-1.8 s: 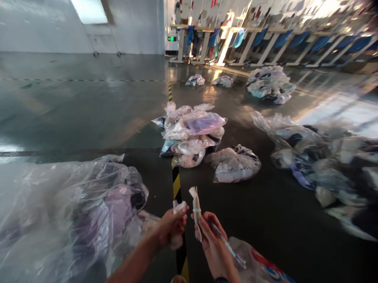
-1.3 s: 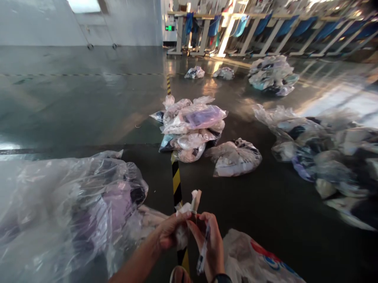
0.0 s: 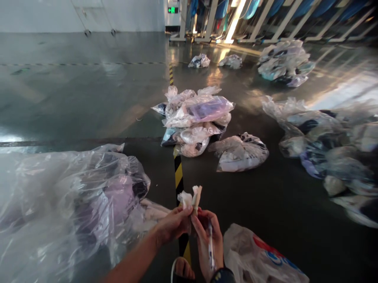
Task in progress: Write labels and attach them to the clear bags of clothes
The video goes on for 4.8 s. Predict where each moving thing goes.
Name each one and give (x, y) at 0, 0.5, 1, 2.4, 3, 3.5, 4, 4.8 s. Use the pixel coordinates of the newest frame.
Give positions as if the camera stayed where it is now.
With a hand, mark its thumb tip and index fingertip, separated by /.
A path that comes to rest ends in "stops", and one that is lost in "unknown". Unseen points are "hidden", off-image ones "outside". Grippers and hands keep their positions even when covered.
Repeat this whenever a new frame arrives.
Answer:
ballpoint pen: (211, 245) (212, 248) (197, 238) (191, 232) (198, 224) (221, 223) (215, 228) (204, 237)
white fabric roll with brown paper label: (196, 202) (191, 201) (192, 203) (190, 204) (191, 204) (199, 211) (196, 208) (195, 207)
small white fabric bundle: (185, 202) (183, 200) (185, 200) (184, 199) (187, 202) (188, 201) (188, 204) (186, 220)
left hand: (192, 206)/(201, 212) (194, 206)/(198, 207) (198, 209)/(196, 217) (189, 209)/(187, 209) (190, 213)/(190, 211) (197, 215)/(191, 213) (189, 215)/(185, 215) (182, 216)/(189, 213)
right hand: (196, 216)/(200, 216) (202, 217)/(203, 214) (202, 218)/(192, 208) (194, 216)/(191, 220) (202, 212)/(199, 216) (212, 206)/(210, 208) (229, 211)/(229, 216) (198, 222)/(194, 214)

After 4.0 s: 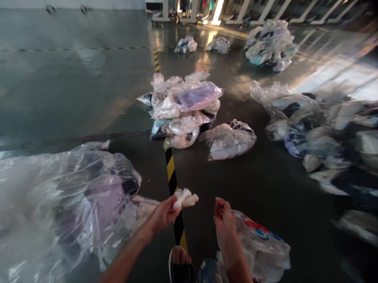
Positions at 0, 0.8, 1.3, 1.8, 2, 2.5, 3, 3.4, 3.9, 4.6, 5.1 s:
ballpoint pen: (207, 218) (197, 229) (196, 234) (195, 232) (194, 232) (196, 233) (194, 234) (199, 230) (202, 239) (194, 237) (230, 238)
white fabric roll with brown paper label: (188, 201) (187, 201) (187, 205) (190, 204) (190, 203) (189, 203) (190, 204) (185, 210) (174, 233) (178, 217) (181, 212)
small white fabric bundle: (180, 198) (178, 215) (179, 218) (177, 217) (178, 219) (178, 218) (178, 218) (178, 205) (168, 193) hidden hidden
left hand: (181, 209)/(177, 210) (174, 211)/(181, 207) (175, 216)/(181, 207) (178, 214)/(177, 209) (177, 217)/(179, 211) (177, 215)/(179, 210) (177, 215)/(178, 210) (186, 217)/(182, 211) (180, 204)/(173, 207) (184, 231)/(185, 239) (185, 219)/(186, 236)
right hand: (221, 199)/(220, 203) (190, 215)/(186, 207) (184, 214)/(184, 208) unknown

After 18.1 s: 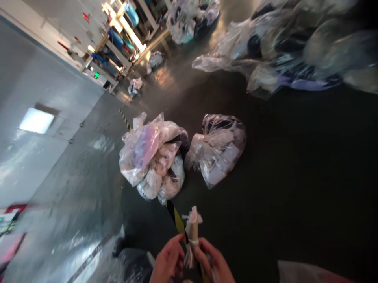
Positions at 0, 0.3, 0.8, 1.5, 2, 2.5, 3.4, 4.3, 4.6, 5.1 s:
white fabric roll with brown paper label: (193, 231) (186, 239) outside outside outside outside stops
left hand: (185, 242)/(189, 238) (190, 248)/(193, 241) outside outside outside outside outside outside outside outside
right hand: (191, 249)/(187, 255) (198, 265)/(191, 259) outside outside outside outside outside outside outside outside

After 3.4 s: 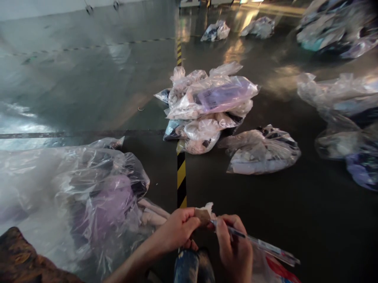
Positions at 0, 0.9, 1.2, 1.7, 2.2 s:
ballpoint pen: (255, 241) (244, 242) (247, 242) (248, 243) (251, 246)
left hand: (203, 220)/(213, 223) (199, 217)/(204, 226) (200, 218)/(205, 226) (200, 220)/(204, 228) (200, 219)/(202, 227)
right hand: (219, 218)/(215, 225) (210, 222)/(208, 229) (211, 222)/(210, 231) (211, 223)/(210, 233) (214, 223)/(213, 232)

